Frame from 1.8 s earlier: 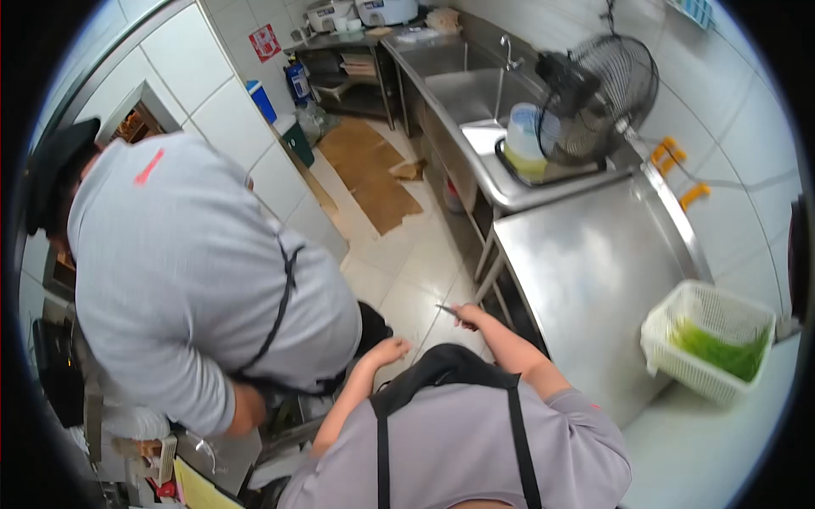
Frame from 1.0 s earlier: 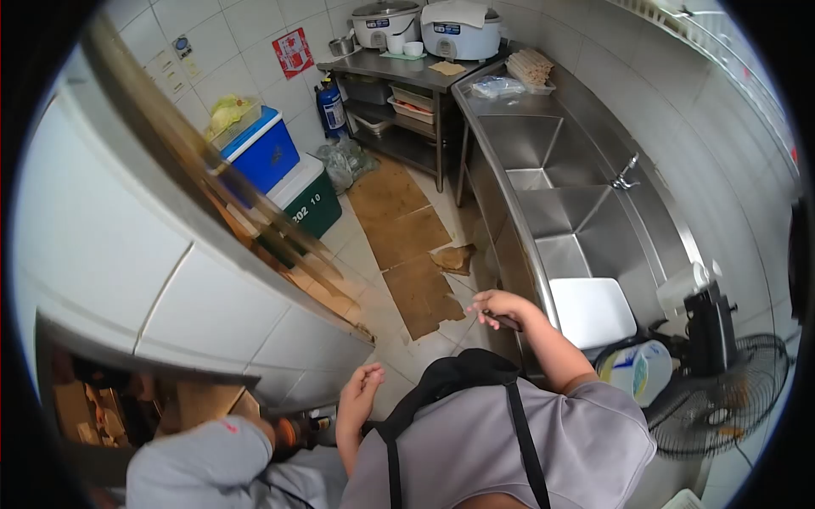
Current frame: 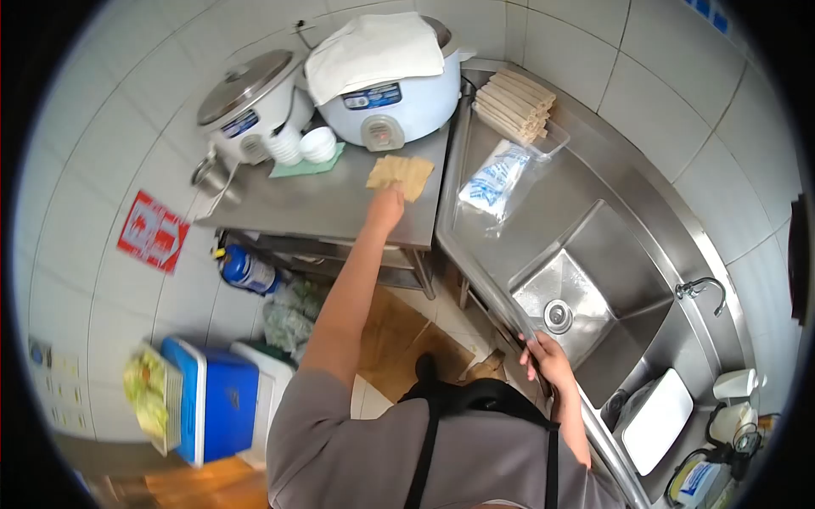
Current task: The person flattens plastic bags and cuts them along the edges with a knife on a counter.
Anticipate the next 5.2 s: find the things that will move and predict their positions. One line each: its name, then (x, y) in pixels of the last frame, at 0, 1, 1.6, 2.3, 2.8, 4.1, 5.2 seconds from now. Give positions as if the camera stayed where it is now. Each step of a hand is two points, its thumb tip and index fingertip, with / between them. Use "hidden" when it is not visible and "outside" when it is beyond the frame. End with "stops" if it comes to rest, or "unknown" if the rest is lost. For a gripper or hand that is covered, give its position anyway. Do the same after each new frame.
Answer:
small knife with dark handle: (532, 359) (548, 301) (570, 326) (587, 447) (587, 451) (402, 181) (380, 195)
yellow-tan cloth: (400, 174) (353, 199) hidden hidden (353, 194) stops
blue-printed pack of plastic bags: (495, 179) (495, 179) (510, 175) (519, 189) (582, 204) (490, 200) (503, 191)
left hand: (404, 187)/(402, 182) (376, 198)/(369, 185) (500, 201)/(514, 184) (534, 157)/(552, 127) (574, 152)/(605, 127) (394, 190)/(385, 192) (500, 242)/(502, 233)
right hand: (531, 338)/(521, 337) (549, 307)/(542, 304) (566, 335)/(562, 335) (599, 434)/(596, 428) (609, 431)/(603, 420) (489, 233)/(498, 224) (524, 219)/(526, 234)

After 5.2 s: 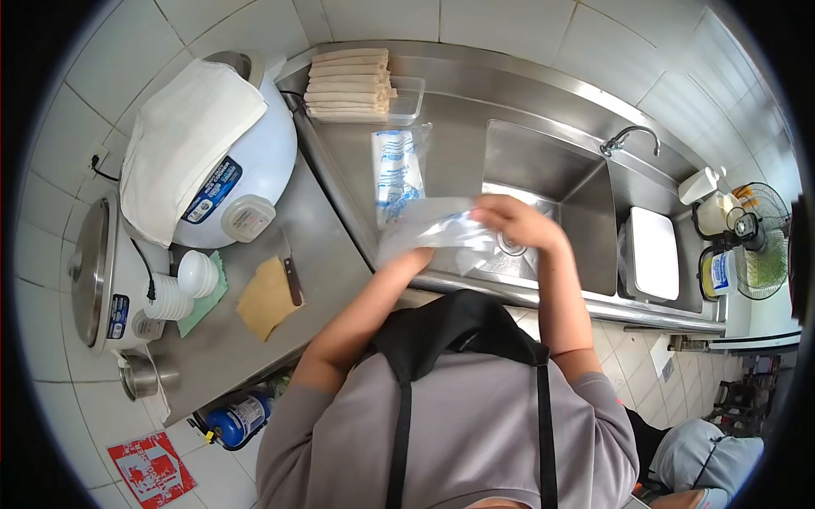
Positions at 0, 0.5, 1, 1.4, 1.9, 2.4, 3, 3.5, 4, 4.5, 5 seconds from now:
yellow-tan cloth: (266, 299) (266, 299) (266, 299) (266, 299) (266, 299) (266, 299) (266, 299) (266, 299) (266, 299) (256, 304) (226, 333)
clear plastic bags: (439, 233) (554, 239) (615, 334) (620, 360) (650, 368) (674, 367) (683, 355) (661, 304) (580, 233) (332, 228) (319, 232)
left hand: (440, 234)/(432, 222) (439, 342)/(432, 350) (486, 316)/(479, 323) (497, 318)/(489, 323) (497, 324)/(490, 328) (498, 331)/(491, 336) (494, 338)/(488, 343) (487, 370)/(484, 375) (446, 406)/(443, 411) (257, 305)/(241, 291) (277, 282)/(264, 271)
right hand: (474, 213)/(482, 225) (607, 249)/(585, 244) (642, 357)/(634, 347) (644, 378)/(635, 368) (669, 388)/(661, 376) (686, 401)/(685, 389) (685, 393)/(684, 384) (672, 331)/(665, 320) (623, 260)/(606, 249) (377, 231)/(370, 236) (342, 248)/(354, 213)

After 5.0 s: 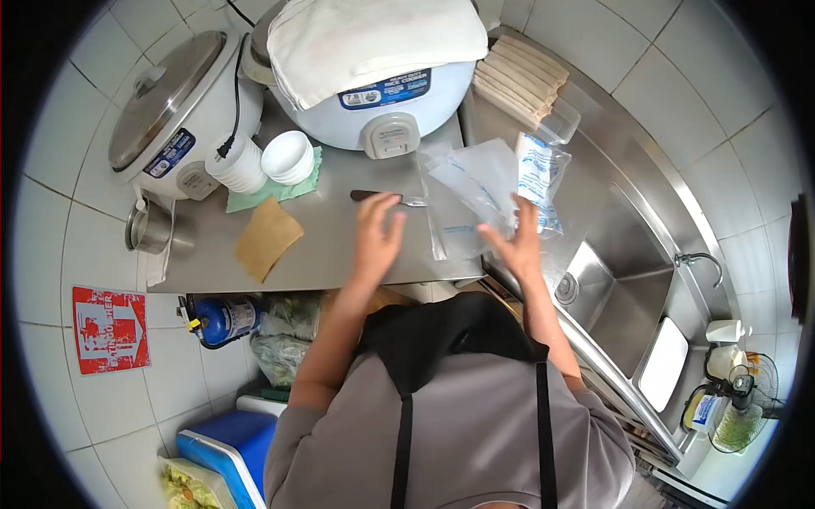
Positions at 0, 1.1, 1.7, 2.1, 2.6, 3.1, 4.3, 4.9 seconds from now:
small knife with dark handle: (386, 199) (386, 199) (390, 198) (402, 200) (402, 200) (402, 200) (508, 181) (626, 230)
blue-printed pack of plastic bags: (539, 181) (609, 180) (604, 194) (604, 194) (606, 141) (586, 168) (579, 173) (579, 173)
clear plastic bags: (471, 195) (342, 247) (302, 213) (318, 201) (298, 205) (261, 237) (393, 219) (480, 224)
left hand: (401, 216)/(393, 197) (306, 272)/(298, 255) (280, 242)/(272, 220) (287, 244)/(281, 223) (271, 272)/(262, 257) (254, 284)/(232, 271) (299, 235)/(274, 221) (426, 238)/(380, 148)
right hand: (488, 222)/(512, 198) (621, 177)/(616, 171) (412, 196)/(416, 174) (605, 211)/(622, 228) (622, 162)/(622, 155) (562, 155)/(579, 150) (493, 195)/(499, 193) (591, 258)/(589, 246)

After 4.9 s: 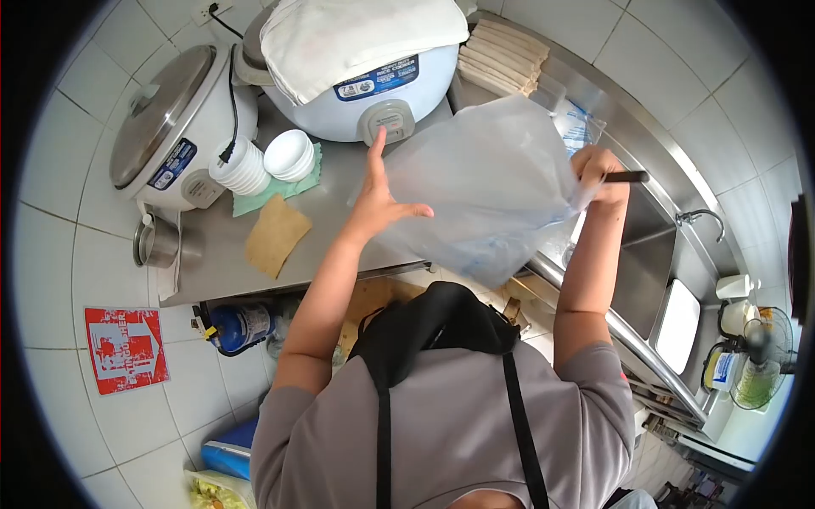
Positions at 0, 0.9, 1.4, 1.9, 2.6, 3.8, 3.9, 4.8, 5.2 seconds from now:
small knife with dark handle: (618, 177) (421, 233) (441, 186) (539, 178) (502, 281) (496, 269) (500, 269) (471, 268) (472, 266)
clear plastic bags: (481, 188) (401, 194) (404, 207) (406, 194) (413, 198) stops
left hand: (432, 210)/(379, 130) (342, 173)/(340, 180) (346, 184)/(335, 178) (446, 260)/(444, 251) (464, 245)/(455, 240) (477, 259)/(479, 247) (478, 256)/(479, 247) (426, 212)/(421, 192) (466, 230)/(449, 198)
right hand: (589, 207)/(586, 196) (430, 242)/(428, 230) (440, 198)/(444, 189) (536, 172)/(525, 170) (497, 317)/(505, 307) (496, 289)/(505, 272) (502, 294)/(510, 278) (471, 286)/(477, 270) (474, 289)/(476, 272)

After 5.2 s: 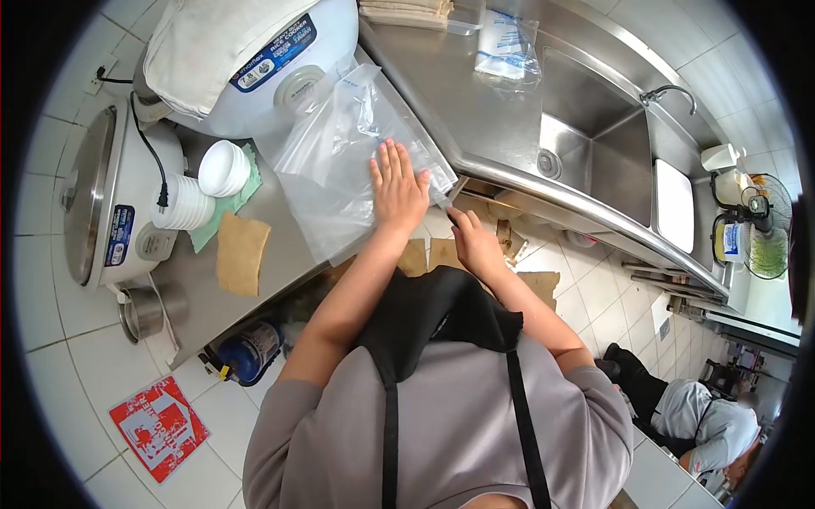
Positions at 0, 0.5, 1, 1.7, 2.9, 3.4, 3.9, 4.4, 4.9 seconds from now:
small knife with dark handle: (444, 205) (434, 169) (438, 78) (444, 206) (462, 182) (455, 184) (463, 177) (429, 146) (451, 157)
clear plastic bags: (359, 159) (350, 161) (362, 147) (339, 199) (346, 201) (344, 201) (343, 198) (345, 197) (373, 202)
left hand: (425, 170)/(396, 144) (426, 172)/(395, 145) (443, 200)/(416, 154) (375, 188)/(365, 180) (416, 161)/(380, 142) (432, 176)/(413, 159) (432, 174)/(429, 173) (432, 180)/(432, 179) (421, 225)/(406, 202)
right hand: (455, 228)/(451, 210) (438, 179)/(435, 160) (444, 84)/(439, 69) (454, 231)/(452, 210) (484, 203)/(474, 188) (472, 200)/(466, 186) (483, 194)/(477, 183) (448, 163)/(431, 146) (479, 184)/(457, 158)

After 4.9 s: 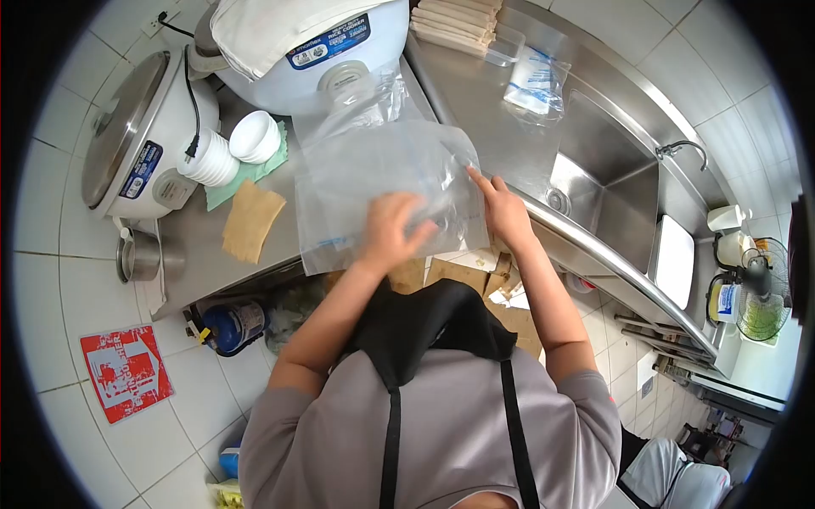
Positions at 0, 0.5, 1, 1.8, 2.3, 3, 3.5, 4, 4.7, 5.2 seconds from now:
small knife with dark handle: (467, 168) (472, 172) (451, 174) (463, 191) (491, 182) (492, 157) (567, 176) (637, 241) (684, 382) (696, 450)
clear plastic bags: (388, 193) (391, 199) (381, 166) (376, 175) (374, 163) (373, 170) (382, 170) (566, 209) (673, 360) (690, 411)
left hand: (428, 220)/(418, 197) (305, 194)/(298, 190) (443, 179)/(424, 147) (450, 180)/(428, 152) (450, 181)/(428, 150) (453, 182)/(430, 151) (460, 144)/(458, 131) (615, 213)/(613, 210) (680, 377)/(682, 370) (689, 375)/(689, 372)
right hand: (488, 198)/(472, 170) (493, 209)/(482, 184) (454, 220)/(452, 185) (465, 204)/(474, 194) (494, 188)/(495, 179) (499, 166)/(498, 157) (572, 200)/(579, 188) (623, 250)/(617, 236) (677, 380)/(674, 376) (695, 438)/(691, 439)

